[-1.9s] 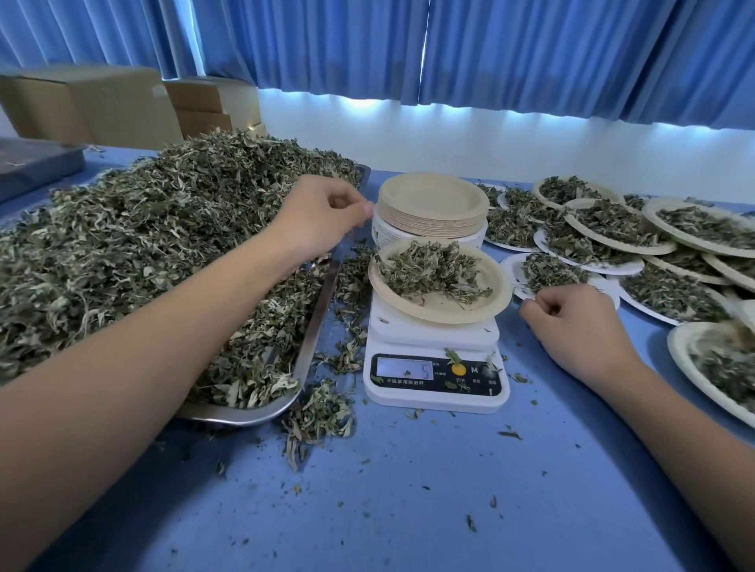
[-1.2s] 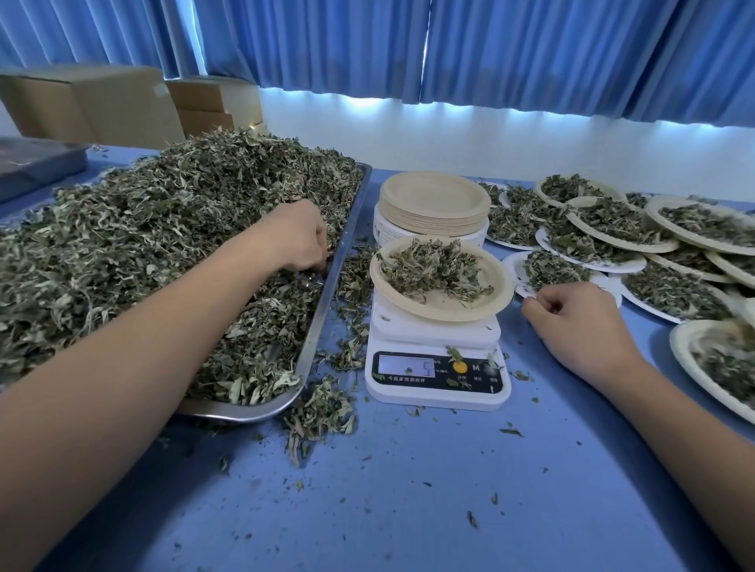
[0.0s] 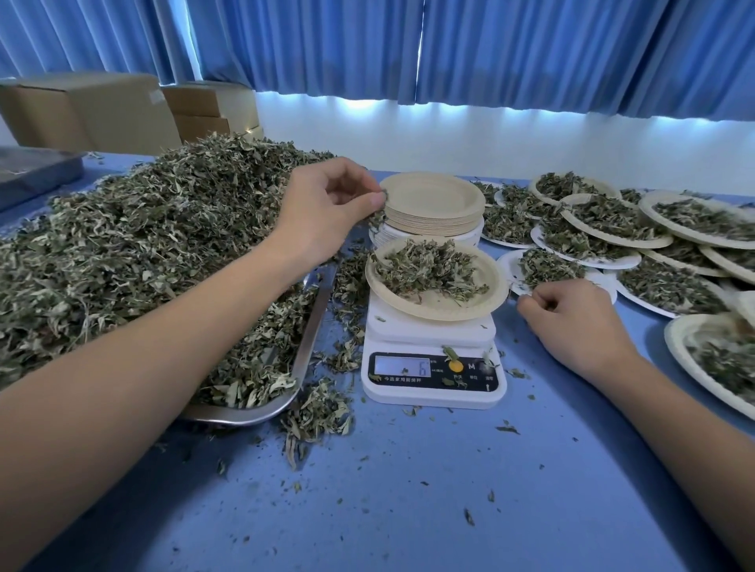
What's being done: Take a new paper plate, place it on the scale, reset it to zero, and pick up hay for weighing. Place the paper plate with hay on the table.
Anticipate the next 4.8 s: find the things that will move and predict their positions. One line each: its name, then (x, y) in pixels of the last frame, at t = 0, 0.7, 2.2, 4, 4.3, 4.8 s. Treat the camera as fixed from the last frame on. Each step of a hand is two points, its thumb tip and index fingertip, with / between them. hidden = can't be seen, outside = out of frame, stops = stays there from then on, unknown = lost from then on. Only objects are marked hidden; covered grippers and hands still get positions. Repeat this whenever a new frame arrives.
beige paper plate: (436, 278) (436, 278) (443, 281) (633, 157) (599, 183) (597, 186)
left hand: (380, 204)/(376, 195) (334, 221)/(340, 226) (404, 248)/(390, 238) (575, 149)/(570, 154) (551, 172)/(551, 175) (546, 153)/(545, 155)
right hand: (528, 300)/(554, 325) (526, 299)/(551, 324) (504, 276)/(505, 275) (671, 166)/(689, 165) (631, 191)/(656, 190) (658, 166)/(664, 172)

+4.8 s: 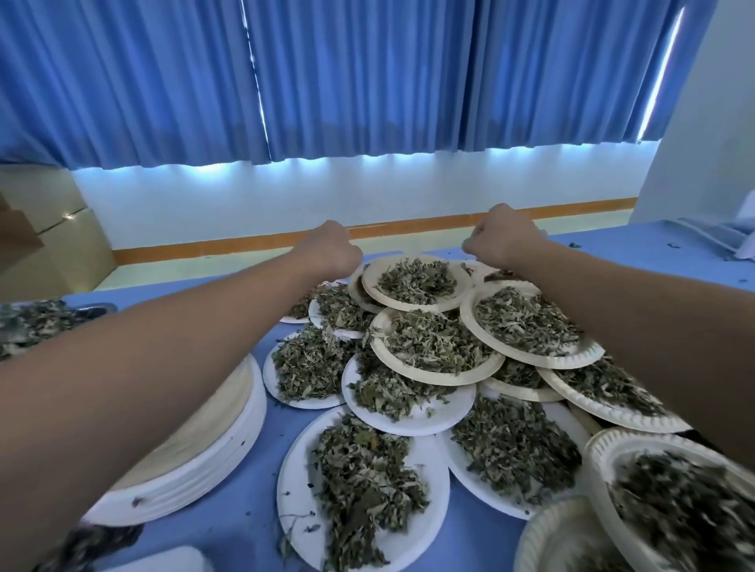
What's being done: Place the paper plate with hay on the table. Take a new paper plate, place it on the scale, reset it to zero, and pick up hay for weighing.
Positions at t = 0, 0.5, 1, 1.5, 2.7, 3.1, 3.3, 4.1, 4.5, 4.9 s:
beige paper plate: (195, 425) (195, 425) (138, 397) (142, 395) outside stops
left hand: (348, 252)/(347, 257) (172, 349)/(172, 367) (71, 473)/(105, 451) (78, 468)/(112, 442) outside outside outside outside outside outside
right hand: (473, 248)/(480, 256) (189, 355)/(201, 365) (120, 448)/(127, 443) (111, 457)/(160, 441) outside outside outside outside outside outside

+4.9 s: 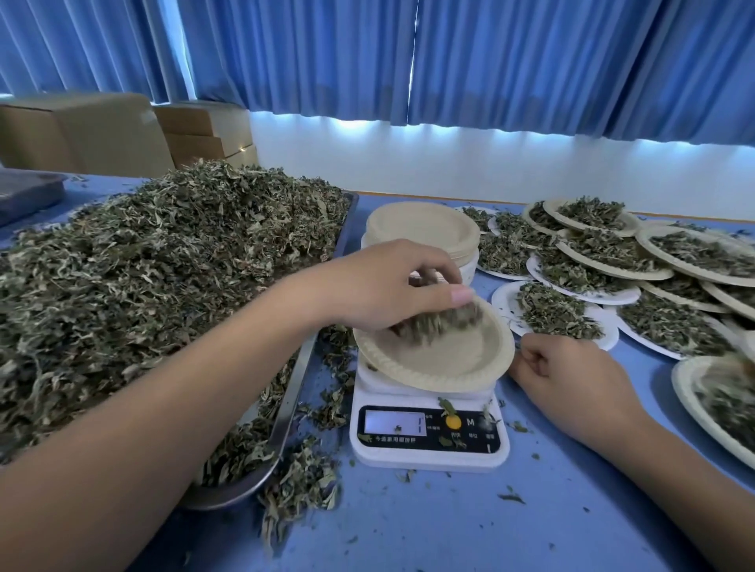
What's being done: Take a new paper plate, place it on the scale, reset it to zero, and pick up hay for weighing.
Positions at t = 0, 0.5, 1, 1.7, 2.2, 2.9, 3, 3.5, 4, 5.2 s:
handful of dried hay: (436, 314) (430, 329) stops
pinch of dried hay: hidden hidden hidden (352, 266) (377, 306) hidden hidden hidden hidden hidden
left hand: (471, 288)/(463, 292) (313, 291)/(316, 287) (274, 363)/(283, 335) (343, 279)/(350, 266) (324, 267)/(335, 288) (283, 339)/(292, 315) (283, 348)/(294, 323) (279, 346)/(286, 332) (291, 300)/(297, 287) (366, 274)/(369, 276)
right hand: (514, 357)/(550, 377) (520, 359)/(547, 380) (521, 362)/(549, 382) (515, 360)/(547, 382) (514, 360)/(548, 382) (518, 360)/(549, 382) (516, 362)/(549, 383) (517, 361)/(550, 384) (513, 360)/(548, 384) (522, 318)/(513, 327)

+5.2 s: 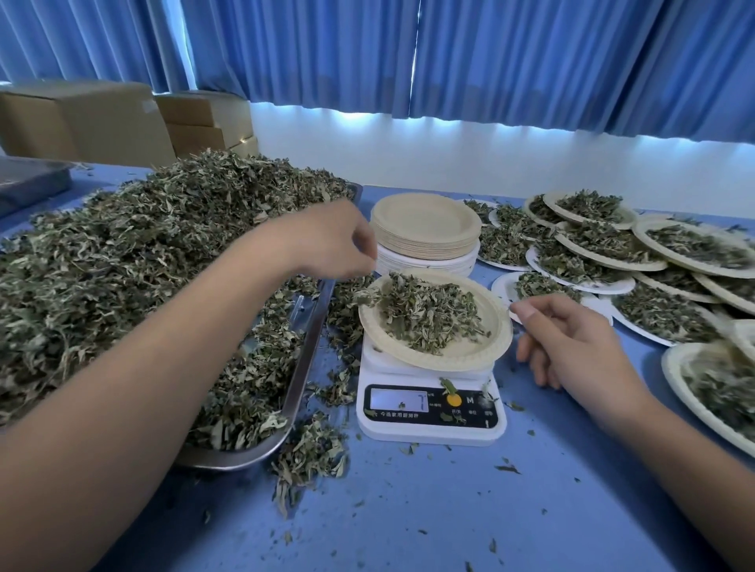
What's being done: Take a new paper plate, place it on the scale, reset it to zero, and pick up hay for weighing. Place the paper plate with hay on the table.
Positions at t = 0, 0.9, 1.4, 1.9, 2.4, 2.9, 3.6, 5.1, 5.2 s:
beige paper plate: (435, 318) (524, 288) (691, 297) outside outside (749, 236) outside hidden hidden
handful of dried hay: (431, 314) (520, 281) (697, 295) outside outside (749, 235) outside hidden hidden
left hand: (371, 261)/(374, 263) (516, 198)/(525, 187) (676, 232)/(688, 233) outside outside (701, 217)/(708, 202) outside (416, 233)/(419, 237) (416, 232)/(420, 237)
right hand: (520, 304)/(511, 313) (586, 306)/(576, 296) outside outside outside outside outside (430, 236)/(426, 245) (430, 237)/(428, 247)

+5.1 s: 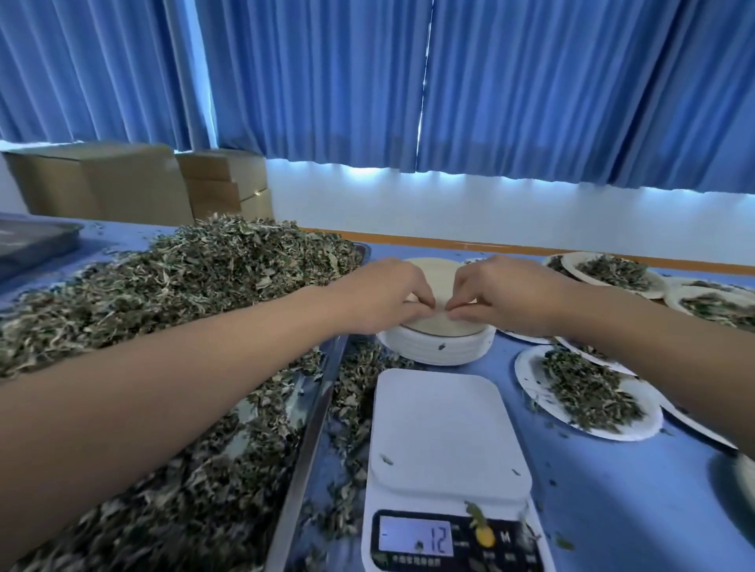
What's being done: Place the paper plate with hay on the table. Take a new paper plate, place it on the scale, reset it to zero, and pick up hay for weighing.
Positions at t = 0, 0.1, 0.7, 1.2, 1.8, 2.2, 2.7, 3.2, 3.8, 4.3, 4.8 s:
beige paper plate: (439, 290) (438, 290) (442, 290) (441, 290) (438, 286) (446, 279) (444, 422) (443, 412) stops
left hand: (430, 307)/(433, 310) (430, 306)/(434, 311) (435, 314)/(440, 311) (432, 303)/(440, 304) (440, 292)/(437, 299) (437, 259)/(437, 269) (428, 467)/(431, 456) (309, 394)/(308, 371) (242, 462)/(263, 427) (299, 398)/(265, 441) (359, 264)/(341, 323)
right hand: (446, 312)/(441, 320) (446, 312)/(443, 322) (453, 304)/(449, 315) (447, 298)/(441, 307) (449, 291)/(458, 293) (492, 267)/(493, 267) (523, 464)/(508, 443) (554, 429)/(592, 476) (551, 433)/(591, 479) stops

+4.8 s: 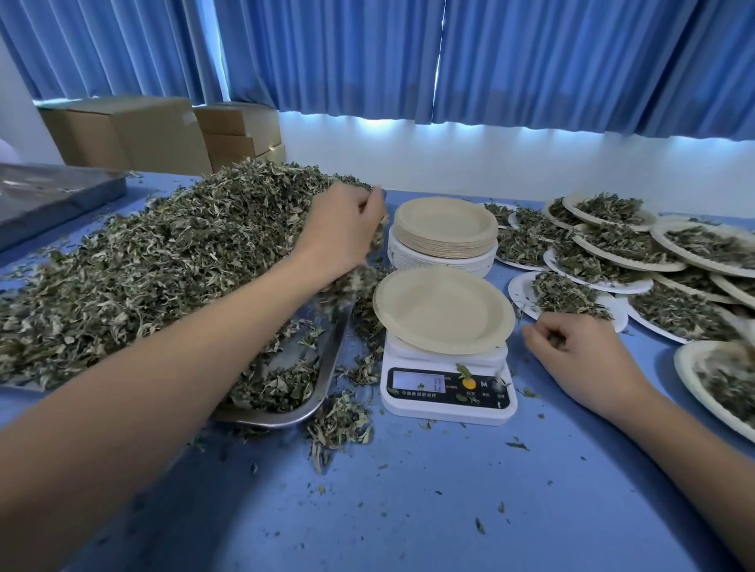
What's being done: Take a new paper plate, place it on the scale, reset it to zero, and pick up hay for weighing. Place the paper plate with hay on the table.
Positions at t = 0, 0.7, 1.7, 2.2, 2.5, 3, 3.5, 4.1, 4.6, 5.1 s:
beige paper plate: (444, 309) (444, 309) (444, 309) (444, 309) (444, 309) (444, 309) (444, 309) (472, 319) (654, 313) outside
handful of dried hay: (357, 271) (436, 305) (438, 307) (438, 307) (438, 307) (438, 307) (438, 307) (468, 313) (651, 306) outside
pinch of dried hay: hidden hidden hidden (443, 288) (434, 264) (436, 239) hidden hidden hidden hidden
left hand: (377, 190)/(364, 234) (445, 258)/(453, 264) (340, 297)/(335, 302) (441, 280)/(444, 279) (430, 253)/(433, 247) (420, 236)/(424, 229) (329, 264)/(332, 261) (417, 285)/(413, 291) (572, 281)/(574, 283) outside
right hand: (527, 328)/(556, 356) (526, 327)/(554, 356) (526, 327)/(553, 357) (524, 330)/(552, 359) (524, 330)/(553, 358) (525, 330)/(553, 358) (525, 329)/(549, 359) (527, 312)/(529, 294) (745, 332)/(727, 329) outside

